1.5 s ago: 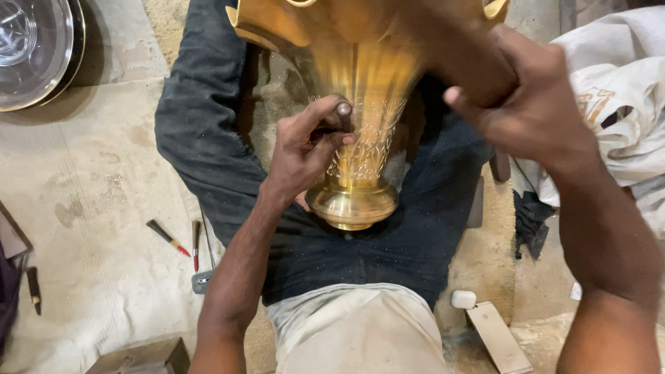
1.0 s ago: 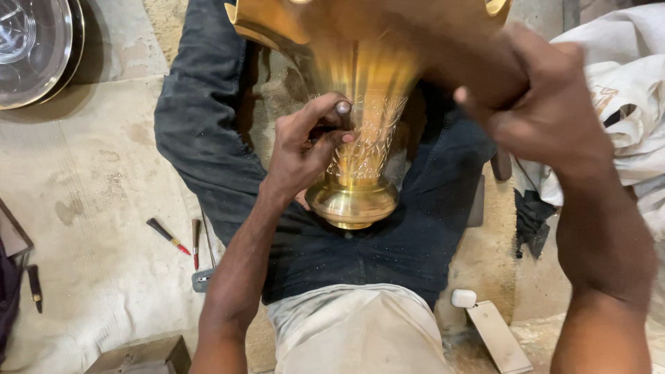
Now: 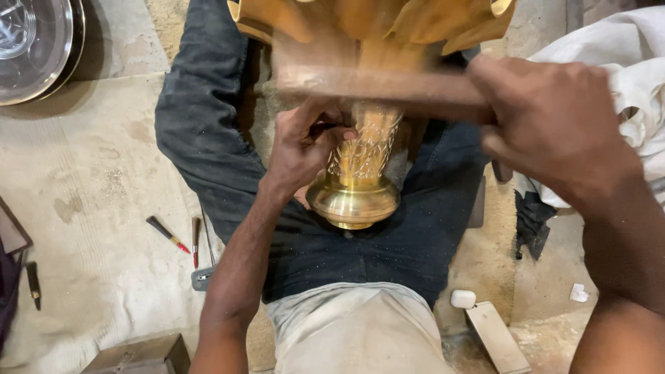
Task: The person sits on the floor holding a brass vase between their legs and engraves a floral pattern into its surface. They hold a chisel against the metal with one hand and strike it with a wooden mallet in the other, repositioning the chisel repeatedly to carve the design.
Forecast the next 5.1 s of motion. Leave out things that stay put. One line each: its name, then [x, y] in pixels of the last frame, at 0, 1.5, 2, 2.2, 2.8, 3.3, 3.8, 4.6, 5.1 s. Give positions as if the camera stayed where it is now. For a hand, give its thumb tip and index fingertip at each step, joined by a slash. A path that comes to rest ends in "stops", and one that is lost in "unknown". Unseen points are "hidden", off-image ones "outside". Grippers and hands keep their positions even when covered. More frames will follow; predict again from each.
metal chisel: hidden [342, 106] [340, 105] [339, 104] [337, 103] [336, 102] [337, 111] [329, 103] [326, 99]
wooden mallet stick: [395, 91] [392, 50] [385, 86] [383, 83] [376, 61] [370, 38] [380, 77] [362, 64] [350, 44]
left hand: [355, 131]/[348, 101] [353, 129]/[342, 99] [349, 126]/[342, 88] [350, 126]/[343, 102] [350, 125]/[339, 85] [350, 125]/[337, 95] [347, 124]/[336, 88] [339, 118]/[328, 90] [340, 118]/[323, 78]
right hand: [482, 111]/[476, 63] [484, 106]/[472, 69] [475, 105]/[459, 48] [454, 101]/[448, 47] [478, 90]/[457, 45] [461, 92]/[446, 40] [475, 92]/[444, 26] [457, 83]/[434, 22] [454, 79]/[423, 21]

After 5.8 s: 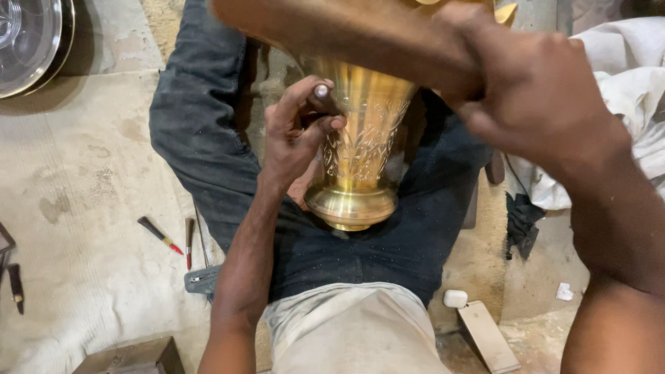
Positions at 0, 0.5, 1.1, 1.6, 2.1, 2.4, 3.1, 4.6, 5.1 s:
metal chisel: [327, 101] [325, 106] [323, 103] [321, 99] [320, 98] [320, 99] [319, 94] [317, 97] [294, 44]
wooden mallet stick: [359, 36] [364, 74] [357, 64] [353, 49] [343, 38] [364, 61] [338, 28] [339, 30] [380, 113]
left hand: [340, 116]/[328, 80] [339, 117]/[329, 92] [335, 117]/[322, 92] [336, 116]/[318, 76] [335, 115]/[319, 76] [333, 114]/[318, 79] [334, 114]/[312, 72] [327, 113]/[312, 77] [303, 101]/[292, 84]
right hand: [465, 82]/[446, 33] [457, 92]/[435, 22] [461, 78]/[444, 20] [457, 64]/[449, 15] [468, 72]/[452, 30] [465, 63]/[455, 19] [465, 66]/[442, 1] [470, 82]/[460, 16] [473, 124]/[463, 85]

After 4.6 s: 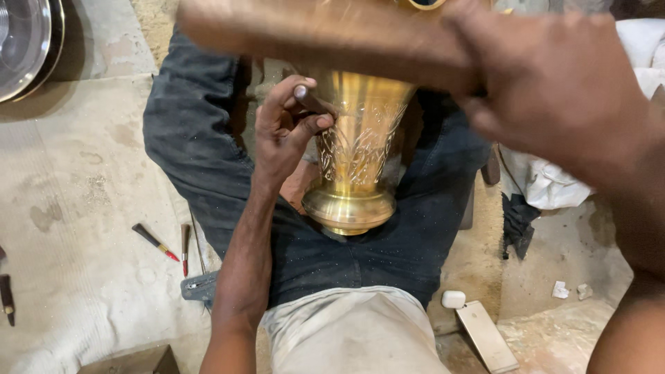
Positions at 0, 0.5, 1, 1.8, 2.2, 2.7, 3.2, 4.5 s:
brass vase: [362, 106] [362, 106] [387, 101] [371, 103] [360, 118] stops
metal chisel: [315, 103] [292, 50] outside [325, 82] [285, 94] [321, 108] stops
wooden mallet stick: [338, 36] [379, 119] [439, 112] [461, 99] [444, 75] [392, 75] [340, 70] [340, 58]
left hand: [325, 119]/[310, 83] [302, 107]/[290, 90] outside [346, 111]/[332, 71] [315, 116]/[289, 79] [345, 124]/[325, 94] stops
right hand: [469, 88]/[458, 23] [472, 129]/[462, 90] [396, 181]/[398, 143] [412, 156]/[429, 139] [423, 145]/[460, 97] [441, 122]/[454, 83] [451, 83]/[452, 41] [468, 85]/[458, 56]

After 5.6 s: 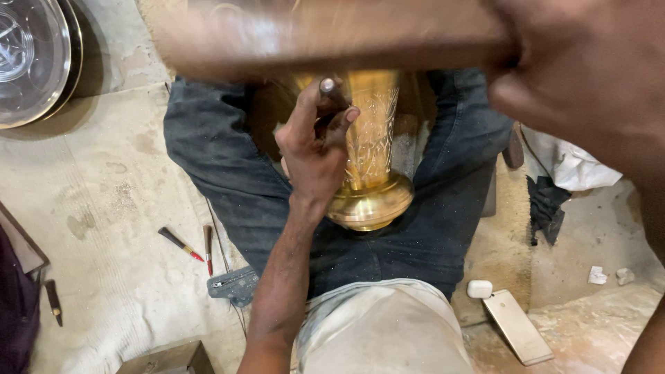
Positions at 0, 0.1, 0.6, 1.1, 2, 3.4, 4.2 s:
wooden mallet stick: [343, 36] [348, 55] [403, 20] [383, 23] [369, 64] [371, 79] [349, 67]
left hand: [354, 107]/[336, 79] [354, 106]/[341, 84] [353, 107]/[334, 77] [346, 110]/[335, 79] [349, 108]/[335, 84] [344, 117]/[342, 89] [342, 120]/[345, 97]
right hand: [476, 60]/[466, 24] [476, 72]/[476, 38] [485, 66]/[482, 30] [486, 65]/[480, 29] [492, 66]/[486, 24] [482, 81]/[475, 40] [473, 81]/[468, 45]

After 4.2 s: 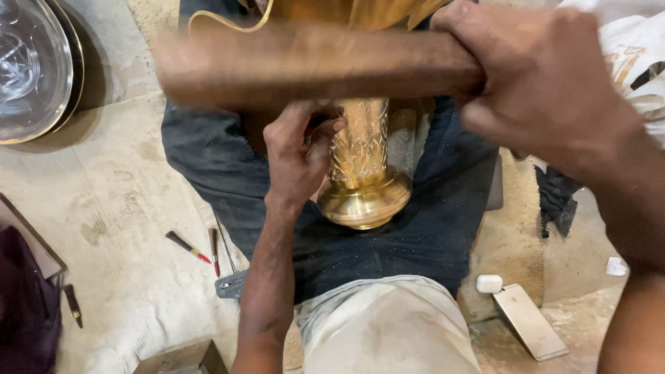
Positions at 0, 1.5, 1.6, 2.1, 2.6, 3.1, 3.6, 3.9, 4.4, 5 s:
metal chisel: hidden [340, 78] [340, 83] [340, 78] [302, 92] [303, 93] [306, 93] [303, 92] [287, 119] hidden
wooden mallet stick: [330, 66] [460, 21] [369, 40] [387, 31] [390, 47] [325, 41] [322, 48] [299, 44] [308, 75] [224, 127]
left hand: [330, 120]/[330, 97] [349, 97]/[337, 69] [350, 96]/[337, 67] [347, 92]/[339, 63] [328, 99]/[308, 76] [326, 100]/[291, 73] [321, 97]/[302, 85] [325, 99]/[305, 92] [315, 119]/[283, 106] [313, 117]/[286, 111]
right hand: [459, 73]/[449, 36] [496, 42]/[487, 17] [495, 44]/[492, 31] [502, 50]/[499, 34] [506, 56]/[500, 42] [455, 36]/[447, 5] [451, 46]/outside [445, 52]/[428, 1] [445, 49]/[429, 12] [365, 46]/[352, 27]

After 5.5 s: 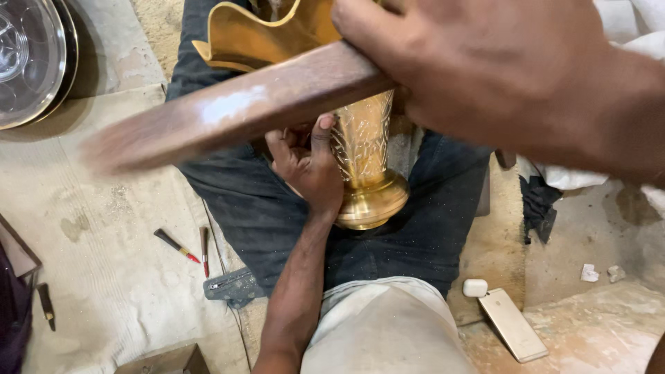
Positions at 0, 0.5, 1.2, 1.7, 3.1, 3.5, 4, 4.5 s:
brass vase: [361, 112] [361, 112] [361, 112] [361, 112] [394, 79] [419, 86] stops
metal chisel: hidden hidden hidden hidden outside [315, 69] [382, 67] [371, 72]
wooden mallet stick: [249, 106] [284, 95] [241, 98] [251, 98] [438, 182] [462, 149] [524, 85] [458, 46]
left hand: [324, 117]/[298, 110] [326, 120]/[301, 110] [330, 116]/[311, 111] [333, 117]/[313, 106] [281, 26]/outside [337, 92]/[320, 56] [381, 87]/[387, 48] [371, 89]/[371, 58]
right hand: [406, 59]/[396, 31] [403, 75]/[402, 36] [403, 82]/[398, 33] [413, 87]/[413, 36] [403, 224]/[403, 182] [421, 196]/[424, 170] [471, 139]/[514, 99] [510, 71]/[507, 26]

